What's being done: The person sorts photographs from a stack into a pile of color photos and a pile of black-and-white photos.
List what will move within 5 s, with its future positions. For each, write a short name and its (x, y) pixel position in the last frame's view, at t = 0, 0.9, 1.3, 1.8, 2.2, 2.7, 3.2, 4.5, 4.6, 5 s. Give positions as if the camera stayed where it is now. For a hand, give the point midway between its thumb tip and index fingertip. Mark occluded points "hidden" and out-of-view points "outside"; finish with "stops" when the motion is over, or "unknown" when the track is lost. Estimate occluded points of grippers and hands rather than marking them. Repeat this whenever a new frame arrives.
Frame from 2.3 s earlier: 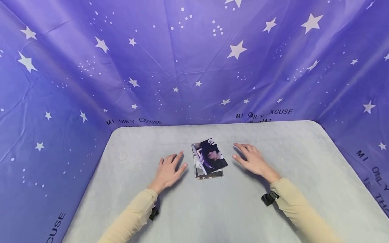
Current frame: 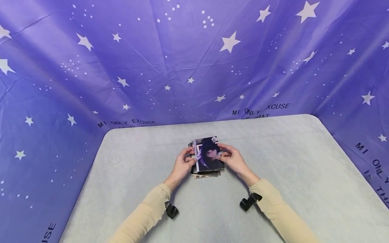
purple-toned color portrait photo: (208, 154) (218, 151) (225, 149) (232, 148) (238, 148) (246, 151) (251, 154) stops
left hand: (197, 156) (206, 151) (215, 150) (222, 148) (228, 147) (237, 151) (243, 155) (243, 158) (243, 158) (240, 157)
right hand: (222, 152) (230, 149) (236, 147) (243, 146) (249, 146) (258, 149) (264, 152) (263, 156) (263, 155) (263, 153)

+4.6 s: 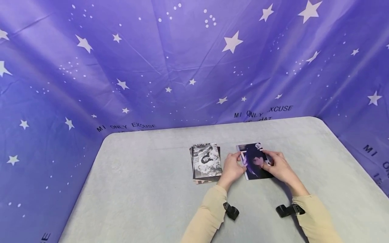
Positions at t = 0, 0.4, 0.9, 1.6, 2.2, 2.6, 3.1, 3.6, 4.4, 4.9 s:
black-and-white photo with a dark curved shape: (207, 160) (207, 160) (207, 160) (207, 160) (209, 161) (211, 162) (212, 162) (212, 159) (205, 159) (195, 159)
left hand: (246, 161) (243, 161) (217, 152) (191, 154) (195, 160) (197, 162) (203, 163) (200, 162) (196, 161) (185, 163)
right hand: (267, 158) (267, 156) (253, 154) (238, 157) (229, 164) (229, 165) (227, 164) (226, 160) (219, 157) (208, 157)

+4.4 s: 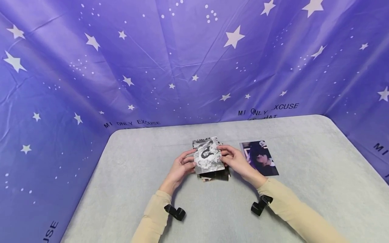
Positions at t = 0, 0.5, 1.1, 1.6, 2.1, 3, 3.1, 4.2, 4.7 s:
black-and-white photo with a dark curved shape: (208, 155) (198, 156) (189, 157) (176, 160) (164, 164) stops
left hand: (199, 158) (188, 159) (179, 160) (166, 164) (155, 166) (156, 165) (156, 166) (157, 164) (163, 163)
right hand: (222, 154) (211, 154) (201, 155) (187, 159) (175, 165) (175, 166) (175, 166) (212, 156) (222, 157)

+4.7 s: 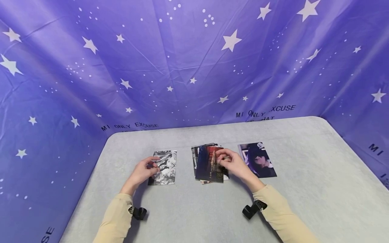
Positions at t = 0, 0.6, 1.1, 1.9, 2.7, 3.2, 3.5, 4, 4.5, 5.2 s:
red and blue color cityscape photo: (210, 164) (210, 164) (210, 164) (209, 164) (210, 165) (209, 165) (209, 165) (210, 164) (213, 163) (222, 159)
left hand: (161, 165) (172, 167) (183, 168) (197, 166) (197, 166) (198, 166) (198, 166) (200, 162) (203, 162) (212, 161)
right hand: (220, 159) (227, 161) (228, 163) (226, 165) (225, 165) (225, 165) (224, 166) (224, 165) (227, 164) (235, 158)

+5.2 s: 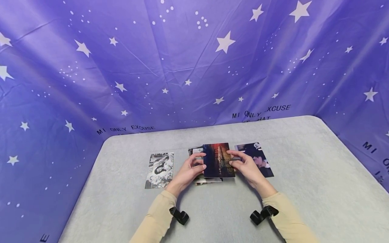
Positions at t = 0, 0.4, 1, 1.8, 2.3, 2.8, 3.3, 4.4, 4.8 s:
red and blue color cityscape photo: (218, 160) (223, 159) (229, 159) (241, 156) (248, 158) (251, 160) stops
left hand: (208, 162) (214, 160) (221, 161) (233, 157) (241, 160) (244, 162) (245, 161) (242, 162) (228, 159)
right hand: (231, 159) (237, 158) (243, 157) (255, 153) (262, 155) (265, 156) (265, 158) (264, 157) (255, 157)

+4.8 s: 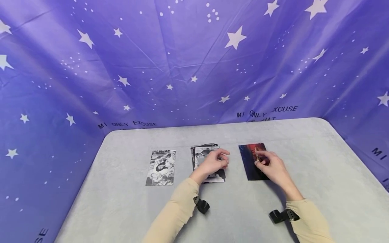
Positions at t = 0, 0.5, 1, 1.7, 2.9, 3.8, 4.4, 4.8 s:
black-and-white photo of people: (209, 162) (209, 162) (209, 162) (210, 163) (209, 164) (198, 167) (189, 167) (182, 167)
left hand: (232, 160) (210, 161) (197, 161) (196, 164) (198, 165) (188, 166) (178, 165) (171, 165)
right hand: (259, 158) (250, 161) (241, 161) (227, 164) (225, 163) (212, 164) (204, 165) (197, 164)

